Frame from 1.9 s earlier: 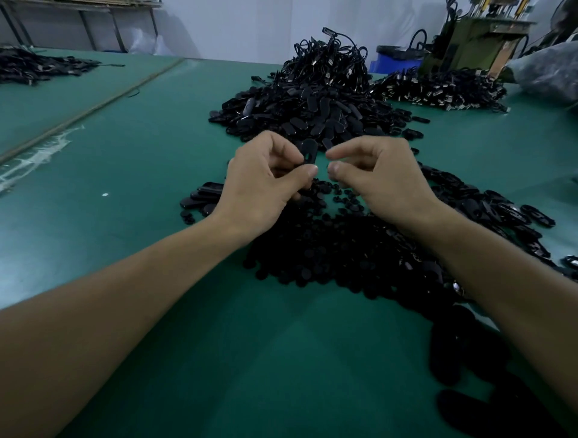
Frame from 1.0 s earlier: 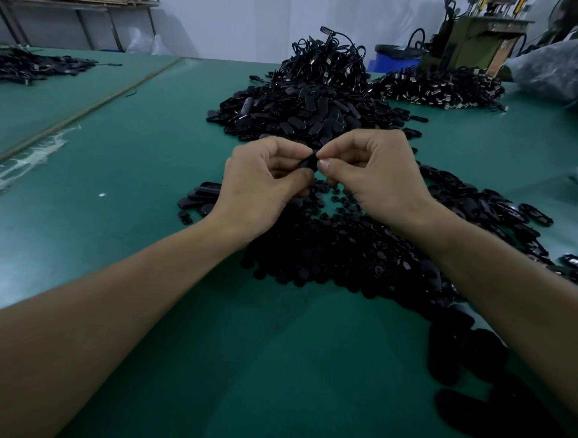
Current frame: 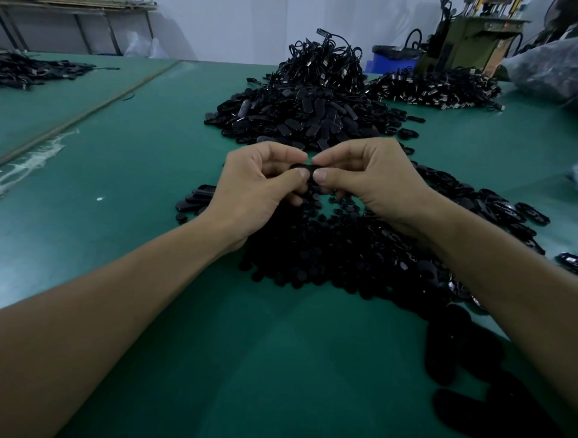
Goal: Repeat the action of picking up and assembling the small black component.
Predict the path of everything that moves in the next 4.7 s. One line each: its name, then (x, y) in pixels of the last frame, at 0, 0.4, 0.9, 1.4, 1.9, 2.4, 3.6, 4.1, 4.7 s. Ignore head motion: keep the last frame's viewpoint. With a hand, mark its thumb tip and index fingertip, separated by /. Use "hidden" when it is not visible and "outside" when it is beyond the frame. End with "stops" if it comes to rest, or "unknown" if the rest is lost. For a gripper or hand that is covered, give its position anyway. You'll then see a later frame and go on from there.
black oval plastic shell: hidden hidden hidden hidden (369, 182) (363, 184) (308, 167) (302, 151) (303, 152)
left hand: (304, 176)/(303, 163) (305, 178)/(303, 166) (306, 179)/(304, 165) (306, 182)/(301, 172) (265, 148)/(268, 138) (259, 159)/(257, 160) (306, 171)/(308, 159) (308, 163)/(299, 145) (294, 159)/(297, 143)
right hand: (314, 177)/(315, 166) (315, 181)/(315, 173) (313, 174)/(314, 171) (313, 178)/(314, 174) (360, 184)/(359, 174) (350, 178)/(345, 181) (318, 166)/(315, 161) (314, 168)/(314, 166) (317, 202)/(315, 204)

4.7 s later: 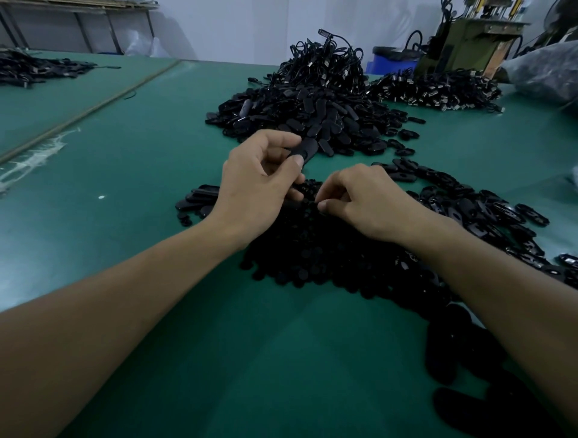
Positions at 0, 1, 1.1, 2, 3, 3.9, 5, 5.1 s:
black oval plastic shell: (304, 152) (305, 167) (307, 167) (307, 168) (305, 171) (308, 176) hidden hidden
black oval plastic shell: hidden hidden hidden hidden hidden hidden (370, 173) (357, 169)
left hand: (296, 159)/(298, 143) (301, 176)/(303, 159) (304, 176)/(305, 159) (309, 176)/(313, 158) (310, 178)/(306, 161) (311, 186)/(307, 175) (256, 153)/(256, 150) (265, 147)/(266, 143)
right hand: (318, 201)/(316, 203) (315, 164)/(317, 162) (317, 161)/(317, 161) (320, 164)/(312, 162) (316, 175)/(316, 168) (319, 177)/(322, 178) (362, 168)/(362, 154) (349, 161)/(355, 154)

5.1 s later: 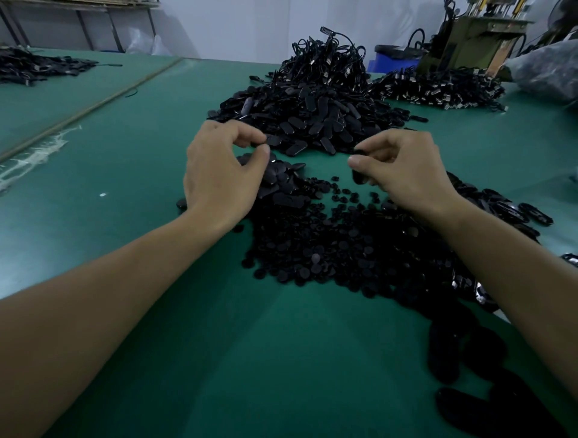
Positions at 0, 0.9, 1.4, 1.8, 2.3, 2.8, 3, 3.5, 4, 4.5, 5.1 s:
black oval plastic shell: (359, 167) (313, 166) (306, 164) (306, 170) (306, 171) (307, 172) (307, 171) (304, 163) (308, 167) stops
left hand: (267, 144)/(267, 140) (306, 173)/(311, 161) (293, 165)/(296, 153) (293, 167)/(296, 160) (296, 172)/(296, 165) (298, 172)/(296, 166) (297, 173)/(296, 165) (294, 165)/(292, 158) (302, 170)/(298, 161) (310, 172)/(305, 159) (308, 172)/(304, 157)
right hand: (351, 159)/(357, 152) (322, 166)/(322, 157) (324, 174)/(327, 172) (316, 204)/(317, 198) (336, 162)/(340, 164) (318, 170)/(328, 165) (316, 170)/(325, 168) (323, 171)/(327, 155) (323, 163)/(316, 155) (319, 163)/(311, 163) (323, 158)/(315, 154)

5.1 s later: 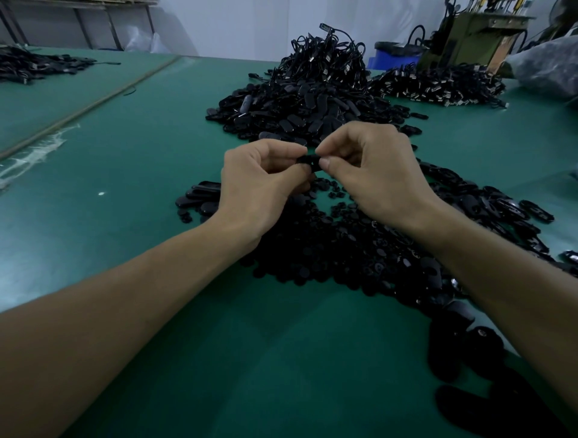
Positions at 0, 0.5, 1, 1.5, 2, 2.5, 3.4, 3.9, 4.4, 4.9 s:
right hand: (323, 156)/(315, 152) (323, 158)/(317, 157) (323, 159)/(320, 156) (321, 159)/(320, 156) (318, 158)/(311, 153) (316, 173)/(318, 154) (316, 175)/(318, 175) (311, 169)/(310, 158) (327, 153)/(325, 151) (316, 164)/(315, 158)

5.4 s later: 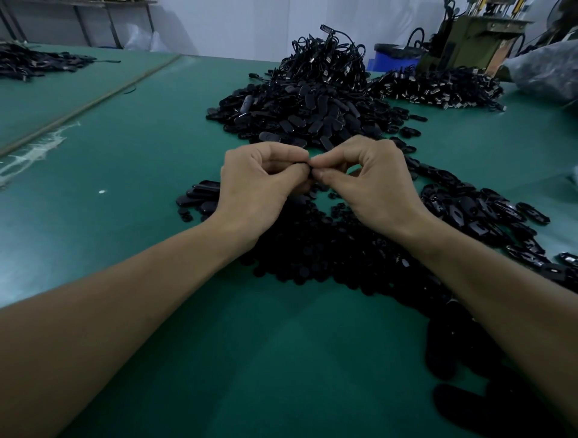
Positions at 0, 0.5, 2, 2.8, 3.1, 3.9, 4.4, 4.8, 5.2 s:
black oval plastic shell: (307, 166) (310, 173) (313, 177) (311, 167) (311, 164) hidden hidden hidden hidden
left hand: (306, 171)/(307, 160) (310, 172)/(304, 158) (311, 177)/(308, 167) (312, 173)/(312, 159) (307, 168)/(303, 159) (267, 156)/(269, 163) (268, 156)/(274, 162) (269, 159)/(275, 161) (323, 168)/(323, 162)
right hand: (314, 171)/(307, 163) (315, 180)/(315, 170) (317, 184)/(319, 177) (320, 175)/(320, 170) (318, 167)/(313, 160) (382, 184)/(394, 197) (376, 186)/(388, 191) (385, 185)/(368, 183) (327, 157)/(327, 150)

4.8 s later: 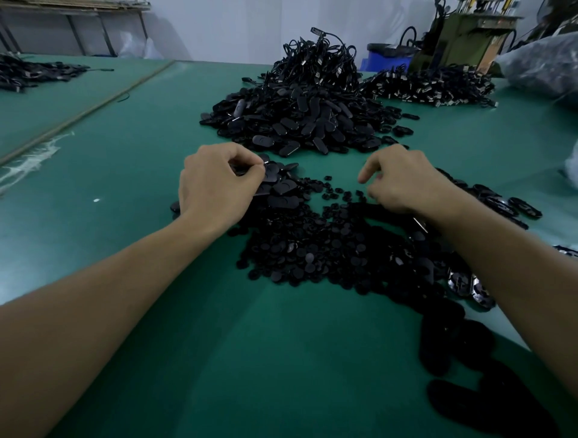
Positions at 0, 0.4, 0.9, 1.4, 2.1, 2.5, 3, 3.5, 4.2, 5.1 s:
black oval plastic shell: hidden (315, 163) (306, 178) (297, 174) (298, 174) (301, 171) (299, 168) (300, 171) (301, 171) (301, 176)
left hand: (261, 163)/(266, 165) (314, 171)/(313, 164) (294, 174)/(299, 167) (287, 171)/(290, 167) (290, 175)/(291, 168) (294, 176)/(297, 168) (299, 173)/(299, 163) (304, 179)/(304, 167) (304, 179)/(306, 167) (300, 180)/(302, 170)
right hand: (377, 185)/(360, 184) (318, 159)/(317, 153) (314, 174)/(317, 175) (311, 211)/(314, 214) (314, 181)/(315, 169) (312, 170)/(312, 164) (309, 167)/(308, 164) (308, 172)/(306, 167) (313, 175)/(312, 166) (317, 171)/(311, 170)

